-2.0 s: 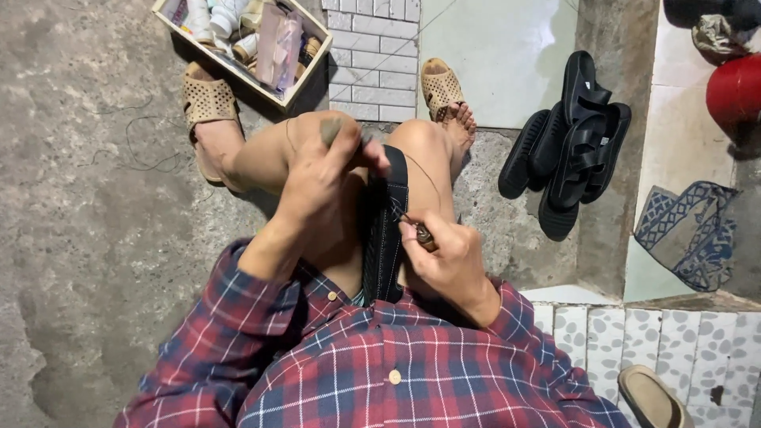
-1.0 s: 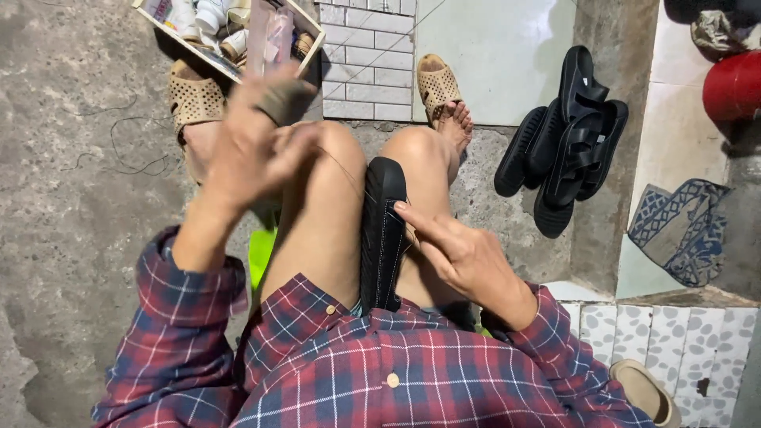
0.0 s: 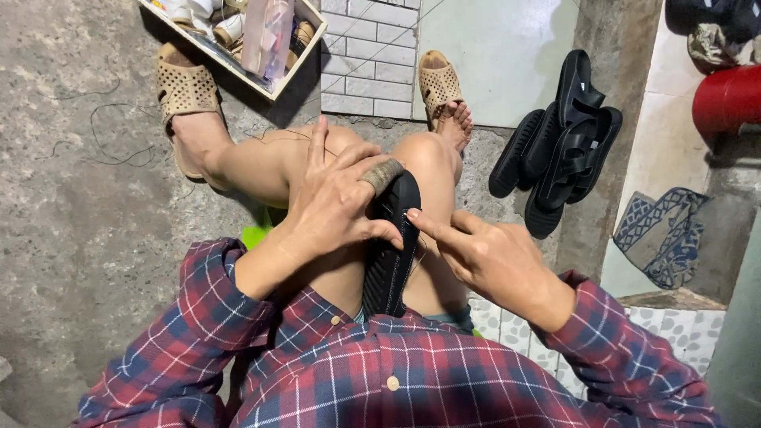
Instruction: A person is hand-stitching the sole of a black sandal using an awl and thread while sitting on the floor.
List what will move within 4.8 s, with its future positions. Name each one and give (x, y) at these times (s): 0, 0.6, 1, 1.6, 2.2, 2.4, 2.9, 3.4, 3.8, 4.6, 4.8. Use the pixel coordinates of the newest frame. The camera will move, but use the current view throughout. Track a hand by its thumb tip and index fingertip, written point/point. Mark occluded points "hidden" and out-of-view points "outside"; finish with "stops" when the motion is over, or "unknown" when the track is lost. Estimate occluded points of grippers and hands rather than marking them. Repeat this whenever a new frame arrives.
wooden-handled stitching awl: (438, 234) (434, 231) (438, 234) (452, 230) (464, 243) (453, 245) (449, 251) (470, 252) (442, 246) (448, 226) (450, 238)
dark stitching thread: (283, 137) (301, 148) (283, 176) (414, 223) (326, 192) (324, 195) (415, 237) (417, 232) (408, 227) (398, 187) (360, 181)
left hand: (406, 248)/(360, 201) (367, 221)/(370, 208) (382, 240)/(386, 240) (384, 215)/(369, 210) (413, 241)/(392, 253) (400, 246)/(380, 261) (378, 249)/(371, 252) (370, 257)/(336, 266) (376, 203)/(390, 225) (381, 5)/(377, 48) (283, 78)/(251, 96)
right hand: (433, 247)/(411, 214) (425, 238)/(408, 218) (432, 238)/(410, 225) (479, 255)/(447, 230) (469, 258)/(450, 238) (455, 256)/(444, 242) (455, 250)/(454, 257) (441, 252)/(452, 217) (414, 248)/(412, 242) (419, 229)/(422, 221) (450, 243)/(432, 211)

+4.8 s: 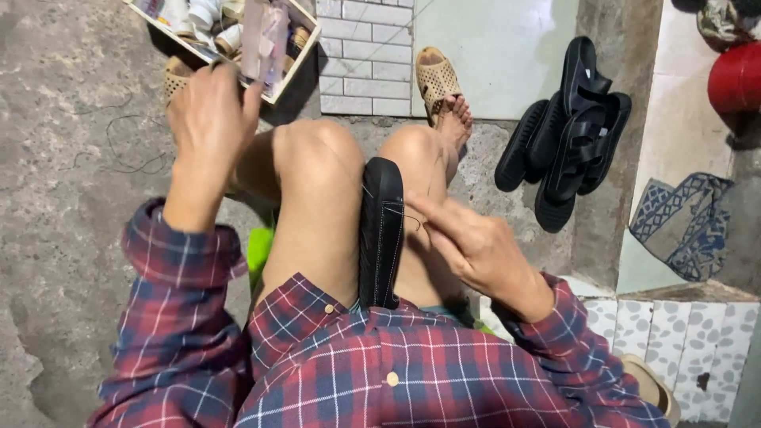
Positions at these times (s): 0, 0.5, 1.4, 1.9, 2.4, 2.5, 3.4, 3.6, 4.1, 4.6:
wooden-handled stitching awl: (428, 220) (421, 217) (425, 202) (417, 204) (420, 210) (422, 209) (461, 200) (465, 231) (448, 211) (431, 221)
dark stitching thread: (347, 172) (408, 224) (264, 132) (265, 129) (254, 166) (257, 163) (404, 206) (408, 217) (420, 217) (396, 215)
left hand: (266, 76)/(237, 95) (373, 235)/(343, 184) (388, 231)/(369, 162) (386, 229)/(370, 156) (361, 243)/(369, 240) (362, 230)/(370, 227) (374, 200)/(371, 177) (382, 207)/(378, 188) (398, 219)/(381, 214) (368, 241)/(370, 234)
right hand: (430, 226)/(409, 194) (431, 227)/(396, 197) (437, 213)/(393, 193) (414, 211)/(391, 194) (419, 208)/(398, 206) (421, 208)/(401, 206) (482, 222)/(441, 201) (476, 243)/(437, 223) (454, 217)/(437, 209) (431, 225)/(426, 226)

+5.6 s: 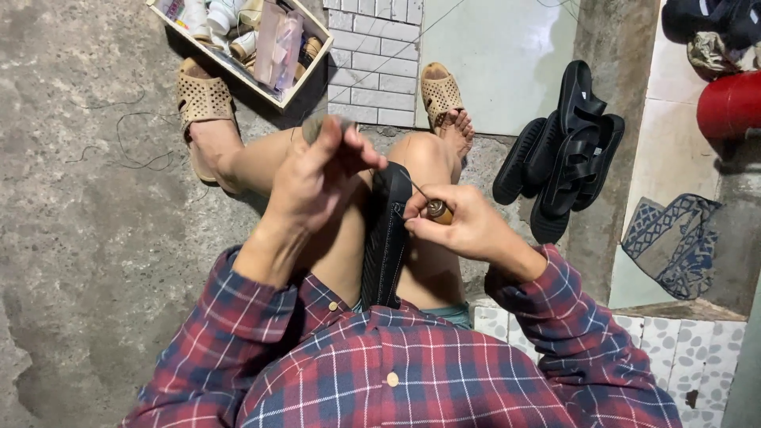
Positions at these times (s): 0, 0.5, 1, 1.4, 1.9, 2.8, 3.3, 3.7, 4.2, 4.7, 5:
wooden-handled stitching awl: (436, 209) (412, 190) (428, 218) (427, 221) (428, 218) (425, 217) (425, 216) (426, 217) (426, 217) (429, 218) (488, 216)
dark stitching thread: (395, 196) (383, 151) (349, 171) (279, 141) (279, 144) (272, 159) (277, 168) (279, 163) (284, 166) (291, 171) (433, 206)
left hand: (330, 123)/(356, 144) (355, 24)/(371, 65) (292, 85)/(276, 91) (384, 236)/(389, 150) (396, 227)/(360, 195) (340, 213)/(343, 206) (375, 216)/(376, 213) (342, 204)/(360, 198) (356, 194)/(358, 184) (375, 213)/(367, 195) (375, 192)/(373, 186)
right hand: (408, 223)/(409, 221) (397, 202)/(398, 200) (435, 228)/(406, 197) (435, 233)/(404, 201) (432, 223)/(403, 208) (422, 219)/(403, 210) (421, 220)/(403, 212) (423, 219)/(400, 208) (422, 218)/(401, 209) (432, 225)/(405, 210) (499, 233)/(465, 209)

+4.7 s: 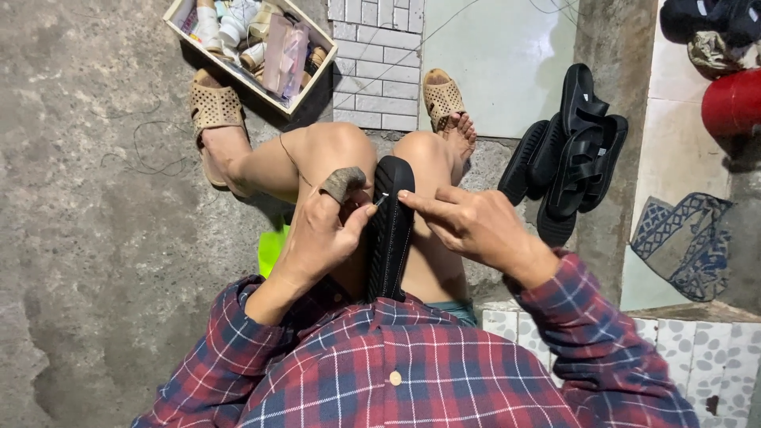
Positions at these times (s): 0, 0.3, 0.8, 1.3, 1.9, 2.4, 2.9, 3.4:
wooden-handled stitching awl: (428, 208) (485, 204) (447, 224) (441, 222) (502, 223) (428, 215) (433, 203) (429, 198)
dark stitching thread: (295, 164) (431, 196) (411, 205) (407, 205) (437, 187) (401, 201) (390, 170) (388, 163)
left hand: (375, 204)/(367, 186) (375, 184)/(373, 178) (391, 204)/(390, 189) (373, 203)/(371, 185) (367, 231)/(366, 231) (363, 204)/(375, 213) (345, 40)/(363, 75) (358, 33)/(371, 68)
right hand: (431, 215)/(405, 201) (496, 220)/(463, 198) (438, 230)/(432, 230) (432, 224)/(434, 224) (472, 213)/(481, 187) (404, 219)/(403, 215) (403, 212)/(403, 212) (401, 204)/(402, 207)

